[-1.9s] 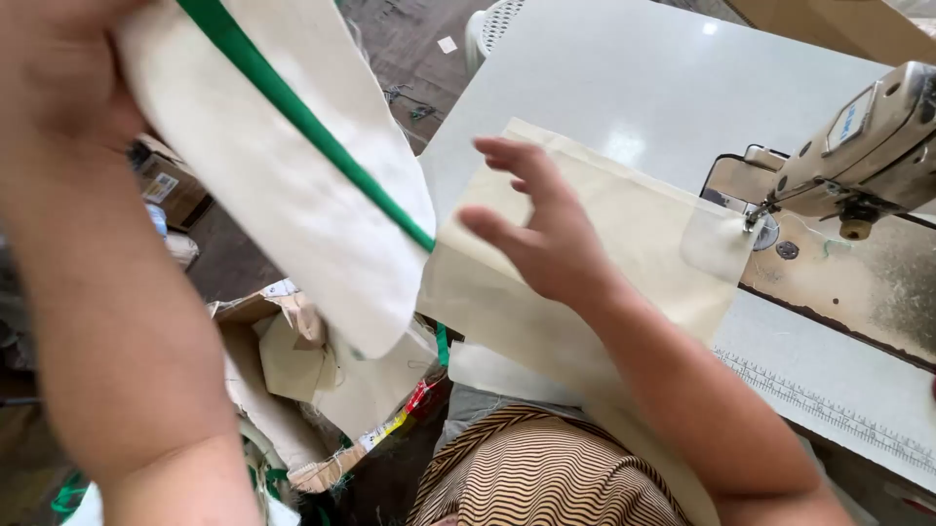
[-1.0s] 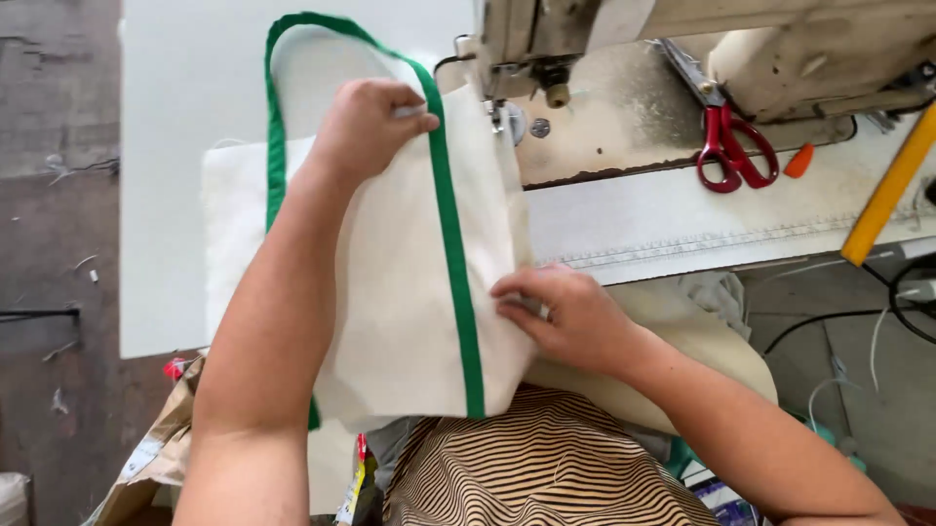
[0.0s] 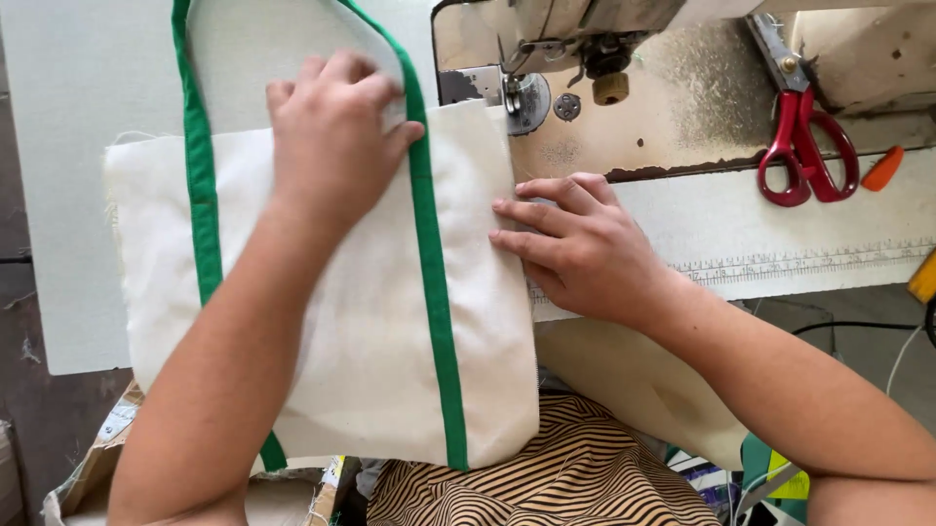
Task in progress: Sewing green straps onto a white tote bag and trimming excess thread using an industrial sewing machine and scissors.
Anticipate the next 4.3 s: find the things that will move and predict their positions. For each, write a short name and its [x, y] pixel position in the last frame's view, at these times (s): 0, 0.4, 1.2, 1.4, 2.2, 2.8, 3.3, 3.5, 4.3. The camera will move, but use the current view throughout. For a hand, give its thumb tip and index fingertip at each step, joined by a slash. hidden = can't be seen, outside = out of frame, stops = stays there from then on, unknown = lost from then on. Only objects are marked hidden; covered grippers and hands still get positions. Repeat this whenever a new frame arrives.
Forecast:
white tote panel with green strap: [329, 292] [335, 285] [345, 291] [347, 280] [352, 267] [343, 256] [345, 255] [344, 254] [345, 265]
left hand: [421, 125]/[411, 110] [478, 133]/[482, 118] [464, 133]/[476, 124] [478, 122]/[476, 131] [475, 116]/[493, 107] [477, 102]/[489, 86] [474, 101]/[492, 87] [477, 99]/[492, 83] [532, 182]/[527, 136]
right hand: [510, 247]/[495, 238] [517, 245]/[510, 245] [521, 259]/[512, 257] [524, 258]/[515, 258] [525, 219]/[512, 193] [513, 196]/[522, 155] [518, 195]/[523, 154] [518, 192]/[521, 150] [735, 118]/[743, 69]

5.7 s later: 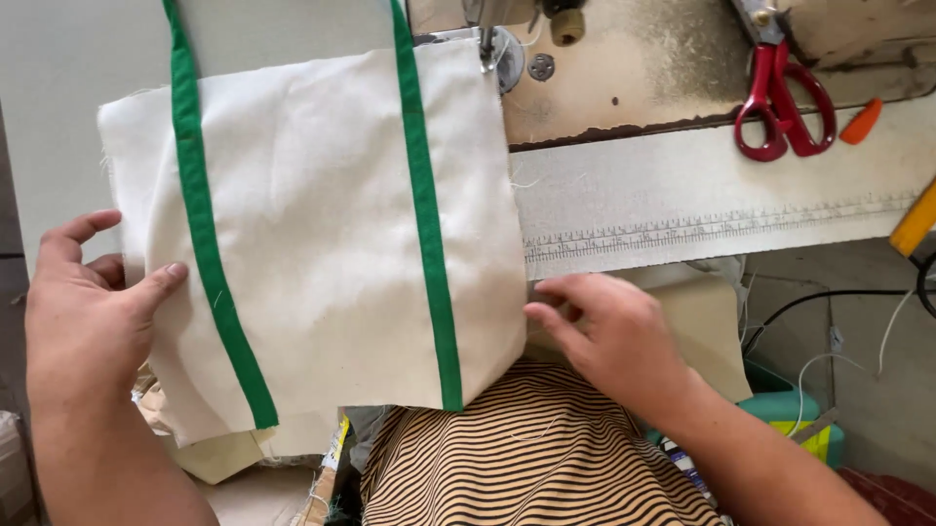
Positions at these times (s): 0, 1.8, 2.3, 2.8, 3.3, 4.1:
white tote panel with green strap: [322, 234] hidden hidden [283, 125] [287, 160] [281, 103]
red-handled scissors: [772, 61] [767, 79] outside [714, 44] [692, 55] [692, 55]
right hand: [520, 322]/[536, 299] [782, 115]/[780, 116] [766, 1]/[790, 20] [697, 75]/[721, 68] [520, 302]/[499, 284] [510, 243]/[495, 220]

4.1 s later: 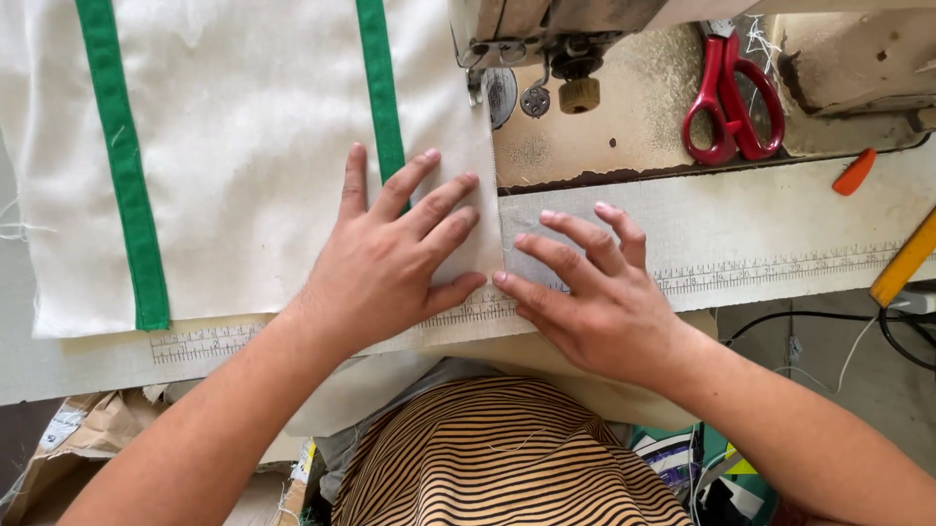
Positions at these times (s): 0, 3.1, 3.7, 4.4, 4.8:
white tote panel with green strap: [256, 146] [270, 226] [293, 258] [294, 261] [274, 261]
left hand: [487, 278]/[469, 214] outside [137, 310]/[28, 269] [215, 164]/[184, 124] [465, 255]/[475, 203]
right hand: [515, 302]/[499, 278] [706, 312]/[676, 308] [465, 369]/[470, 323] [480, 364]/[460, 345] [461, 374]/[461, 372]

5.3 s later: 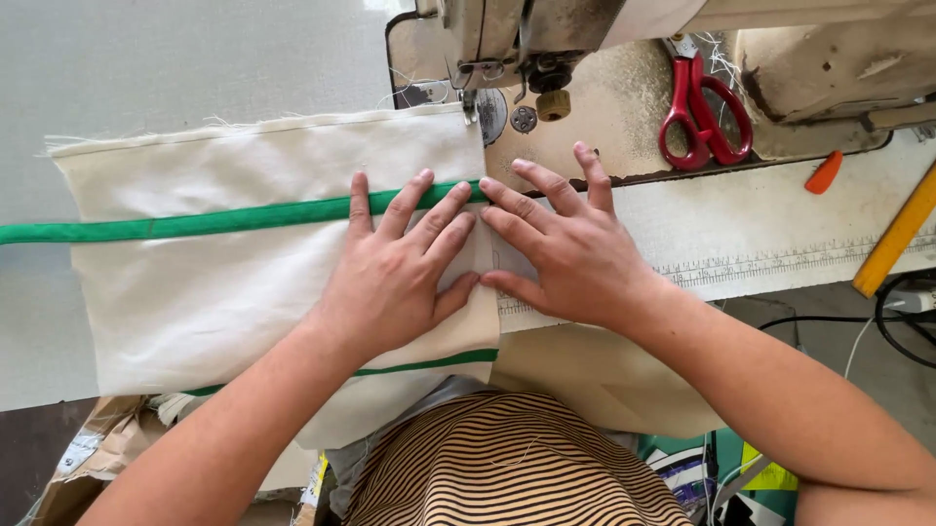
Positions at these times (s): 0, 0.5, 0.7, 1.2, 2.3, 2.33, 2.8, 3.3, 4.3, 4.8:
white tote panel with green strap: [285, 263] [281, 244] [287, 244] [316, 237] [287, 222] [285, 223] [301, 241] [296, 250] [294, 207] [281, 145]
left hand: [482, 275]/[470, 213] [472, 240]/[465, 176] [116, 193]/[33, 147] outside [477, 209]/[467, 136] [474, 213]/[465, 135] outside/[44, 313] [84, 269]/[40, 247] [492, 278]/[466, 195] [482, 211]/[457, 126]
right hand: [477, 274]/[483, 212] [470, 242]/[478, 176] [472, 247]/[479, 179] [490, 250]/[495, 183] [474, 208]/[477, 132] [476, 206]/[477, 131] [547, 408]/[541, 369] [487, 367]/[471, 355] [494, 329]/[497, 282] [489, 243]/[484, 193]

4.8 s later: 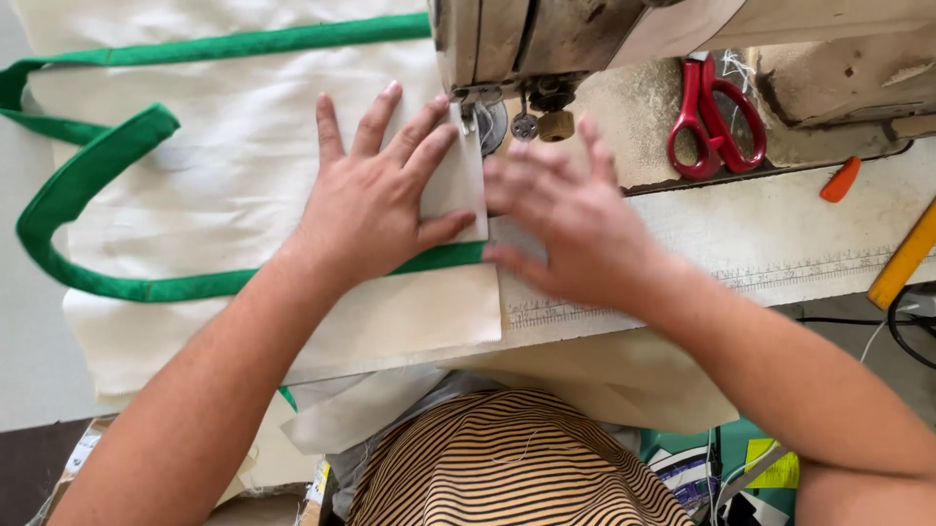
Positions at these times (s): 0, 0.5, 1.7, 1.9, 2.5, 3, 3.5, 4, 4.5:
white tote panel with green strap: [263, 153] [278, 192] [286, 196] [282, 188] [282, 147] [269, 115] [266, 127] [260, 109] [257, 83]
left hand: [476, 220]/[449, 129] [479, 342]/[462, 325] [475, 299]/[459, 304] [478, 295]/[473, 264] [480, 258]/[479, 210] [481, 231]/[477, 188] [483, 248]/[469, 233] [475, 235]/[463, 180] [472, 195]/[451, 143]
right hand: [483, 253]/[478, 201] [514, 352]/[507, 319] [494, 368]/[486, 323] [494, 367]/[489, 325] [489, 338]/[483, 292] [478, 293]/[493, 253] [481, 290]/[487, 257] [487, 285]/[479, 252] [482, 238]/[475, 209]

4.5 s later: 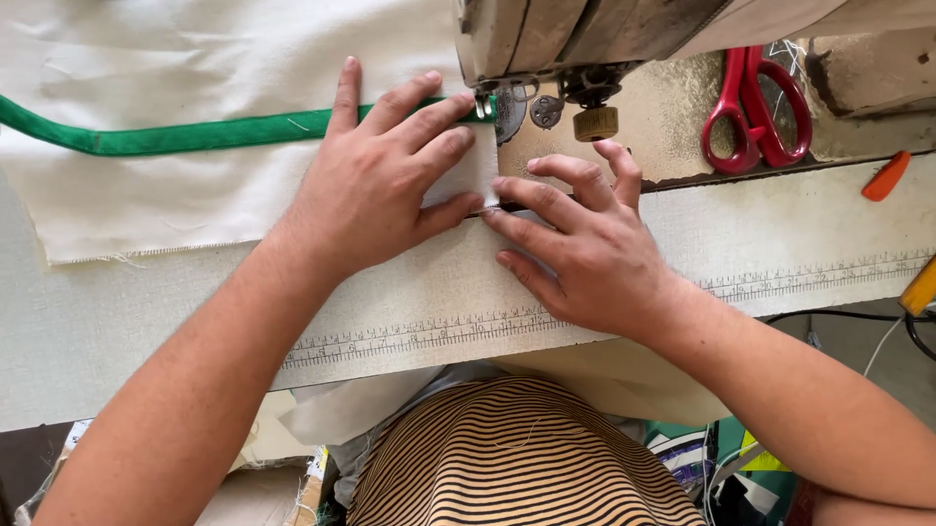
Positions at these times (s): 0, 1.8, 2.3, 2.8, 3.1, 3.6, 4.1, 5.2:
white tote panel with green strap: [241, 73] [197, 13] [190, 40] [198, 178] [179, 266] [196, 273] [161, 168] [179, 188]
red-handled scissors: [747, 79] [747, 79] [747, 79] [747, 79] [739, 74] [748, 152] [687, 185] [581, 83]
left hand: [485, 197]/[462, 139] [473, 104]/[470, 11] [468, 97]/[467, 2] [278, 213]/[158, 166] [347, 238]/[292, 182] [414, 193]/[368, 107] [413, 124]/[388, 34] [439, 95]/[415, 79]

